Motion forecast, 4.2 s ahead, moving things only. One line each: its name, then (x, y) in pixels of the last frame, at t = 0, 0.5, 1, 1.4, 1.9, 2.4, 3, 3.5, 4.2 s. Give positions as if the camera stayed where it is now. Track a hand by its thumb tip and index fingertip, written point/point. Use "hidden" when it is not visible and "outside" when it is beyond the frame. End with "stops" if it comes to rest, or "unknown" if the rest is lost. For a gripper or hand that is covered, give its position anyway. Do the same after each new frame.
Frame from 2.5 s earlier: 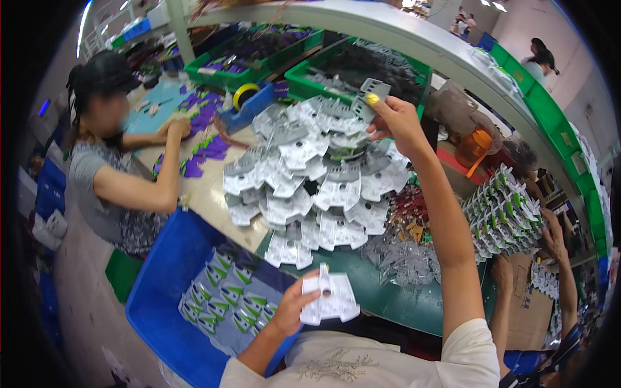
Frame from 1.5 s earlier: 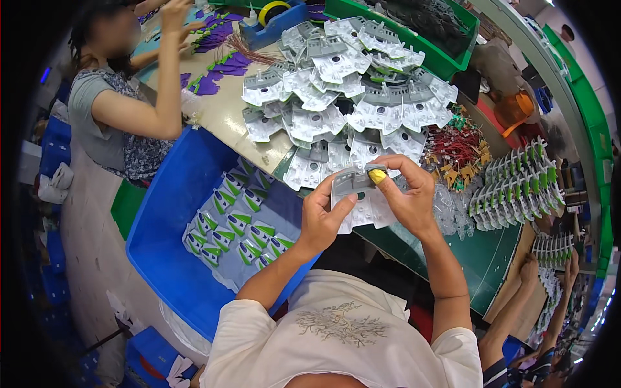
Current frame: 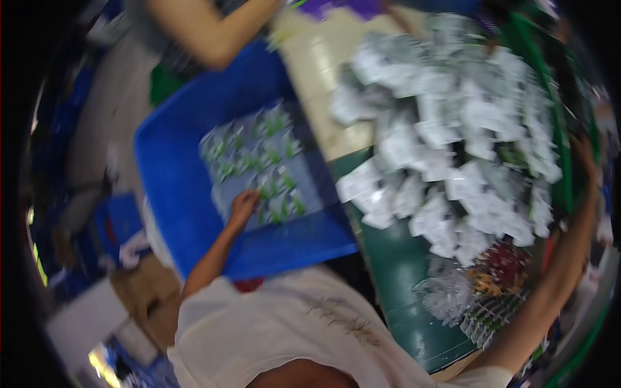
white and green plastic shell: (262, 189) (248, 196) (257, 217) (261, 210) (297, 247) (332, 244) (344, 220) (383, 227) (404, 246)
white and green plastic shell: (269, 212) (269, 212) (279, 222) (292, 235) (325, 265) (484, 191) (469, 181) stops
gray slotted plastic insert: hidden hidden hidden (546, 200) (344, 226) (498, 147) (482, 161) stops
gray slotted plastic insert: hidden hidden hidden hidden hidden hidden hidden (535, 143) (412, 231)
left hand: (263, 190)/(266, 192) (255, 203)/(231, 196) (278, 220)/(253, 209) (273, 217)/(249, 208) (287, 280)/(346, 222) (320, 257)/(367, 216) (330, 238)/(377, 187) (377, 226)/(393, 207) (383, 244)/(402, 217)

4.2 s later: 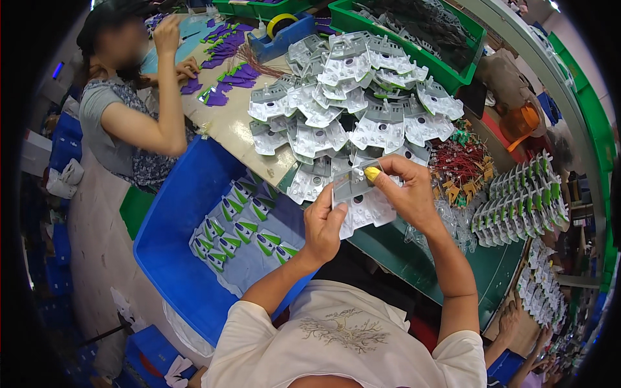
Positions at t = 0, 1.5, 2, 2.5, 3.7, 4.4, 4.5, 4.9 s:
white and green plastic shell: (285, 253) hidden (288, 250) (262, 239) (336, 242) (341, 203) (343, 203) (360, 213)
white and green plastic shell: (268, 241) (268, 241) (268, 241) hidden (407, 119) (368, 113) stops
gray slotted plastic insert: hidden hidden (423, 192) (409, 205) (408, 93) (377, 94) stops
left hand: (341, 205)/(344, 181) (289, 242)/(278, 250) (298, 248)/(271, 254) (276, 239)/(253, 244) (324, 242)/(348, 209) (339, 220)/(346, 173) (339, 220)/(346, 174) (345, 207)/(349, 188)
right hand: (376, 175)/(374, 168) (434, 43)/(432, 35) (440, 199)/(441, 182) (435, 212)/(442, 189) (420, 92)/(420, 86) (417, 45)/(420, 41) (420, 48)/(421, 41) (436, 47)/(439, 47)

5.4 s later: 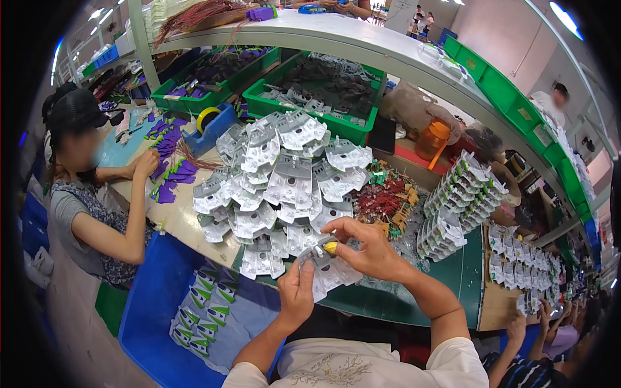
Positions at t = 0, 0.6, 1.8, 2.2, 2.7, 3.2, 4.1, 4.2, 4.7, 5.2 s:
white and green plastic shell: (330, 269) (342, 302) (346, 309) (347, 306) (346, 300) (356, 304) (356, 304) (356, 304) (356, 304) (347, 302)
gray slotted plastic insert: (316, 251) (335, 284) (352, 288) (352, 287) (353, 283) (357, 284) (357, 284) (357, 284) (357, 284) (350, 282)
red wire with small circuit board: hidden hidden hidden hidden (419, 194) (380, 259) (384, 278) (380, 286) (366, 313) (350, 298)
left hand: (309, 266)/(312, 257) (320, 290)/(329, 281) (340, 293)/(343, 276) (341, 289)/(341, 270) (341, 282)/(340, 265) (352, 277)/(354, 260) (379, 283)/(377, 272) (376, 290)/(373, 281) (357, 316)/(355, 292) (344, 319)/(344, 306)
right hand: (336, 250)/(327, 234) outside (394, 294)/(392, 284) (395, 207)/(394, 201) (437, 160)/(430, 158) (400, 272)/(400, 268) (386, 285)/(385, 279) (383, 292)/(383, 286) (375, 312)/(373, 308) (356, 302)/(357, 298)

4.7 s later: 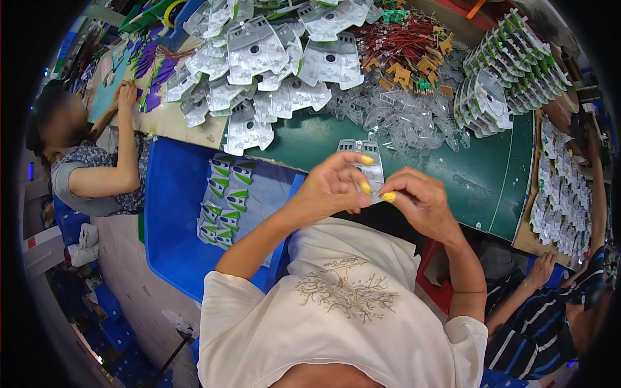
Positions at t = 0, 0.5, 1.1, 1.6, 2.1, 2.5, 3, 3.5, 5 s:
white and green plastic shell: (363, 175) (358, 176) (369, 189) (367, 189) (370, 190) (371, 188) (371, 189) (372, 188) (490, 184)
gray slotted plastic insert: (358, 148) (358, 150) (369, 165) (363, 167) (371, 162) (369, 161) (372, 161) (372, 164) (492, 167)
red wire with small circuit board: (378, 195) (365, 172) (377, 182) (372, 177) (373, 177) (382, 195) (393, 218) (367, 201) (483, 194)
small clear plastic piece: hidden hidden hidden (332, 147) (368, 165) (370, 167) (374, 169) (373, 170) hidden
left hand: (365, 199)/(365, 164) (355, 200)/(354, 182) (340, 148)/(346, 135) (327, 170)/(331, 157) (355, 186)/(363, 174) (361, 184)/(365, 168) (361, 183)/(384, 157) (361, 179)/(377, 147) (281, 234)/(363, 104)
right hand: (391, 196)/(388, 189) (371, 178)/(372, 172) (389, 191)/(381, 180) (388, 188)/(378, 178) (387, 183)/(381, 176) (387, 192)/(391, 179) (405, 198)/(394, 191) (402, 204)/(403, 193) (487, 133)/(494, 124)

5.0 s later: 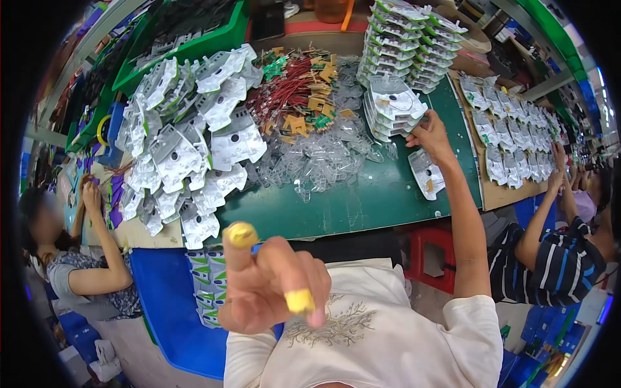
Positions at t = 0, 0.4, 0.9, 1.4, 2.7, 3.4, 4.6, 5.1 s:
short stack of white and green shells: (394, 109) (439, 116) stops
red wire with small circuit board: hidden hidden hidden (384, 138) (331, 196) (352, 183) (327, 224) (334, 219)
white and green shell with gray insert: (222, 102) (222, 102) (222, 102) (222, 102) (222, 102) (225, 93) (320, 236) (330, 232)
left hand: (216, 310)/(231, 206) (289, 231)/(302, 196) (301, 234)/(309, 222) (307, 232)/(315, 222) (327, 200)/(320, 188) (220, 84)/(224, 74) (309, 193)/(302, 178) (293, 230)/(299, 212)
right hand: (411, 127)/(416, 115) (449, 137)/(452, 127) (392, 122)/(382, 112) (373, 116)/(368, 117) (340, 199)/(335, 194) (356, 187)/(355, 182) (345, 228)/(330, 222) (355, 224)/(339, 218)

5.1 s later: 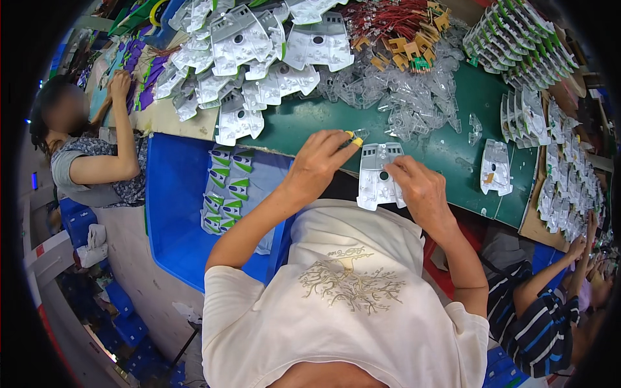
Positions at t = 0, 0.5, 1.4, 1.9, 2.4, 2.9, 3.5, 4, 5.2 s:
red wire with small circuit board: (387, 167) (386, 166) (407, 209) (378, 192) (472, 162) hidden hidden hidden hidden
white and green shell with gray insert: (381, 178) (382, 178) (384, 178) (386, 177) (486, 151) (543, 120) (546, 118) (546, 118) hidden
small clear plastic piece: (360, 135) (380, 155) (387, 157) (386, 157) hidden hidden hidden hidden hidden
left hand: (338, 161)/(353, 144) (364, 175)/(377, 163) (369, 174)/(408, 158) (374, 173)/(397, 145) (365, 146)/(369, 118) (383, 168)/(390, 139) (386, 167)/(392, 160) (375, 160)/(385, 152) (346, 154)/(354, 148)
right hand: (406, 181)/(393, 168) (400, 174)/(394, 167) (413, 202)/(403, 191) (407, 204)/(406, 194) (507, 177)/(513, 171) (554, 146)/(561, 141) (407, 173)/(409, 160) (387, 174)/(384, 168) outside

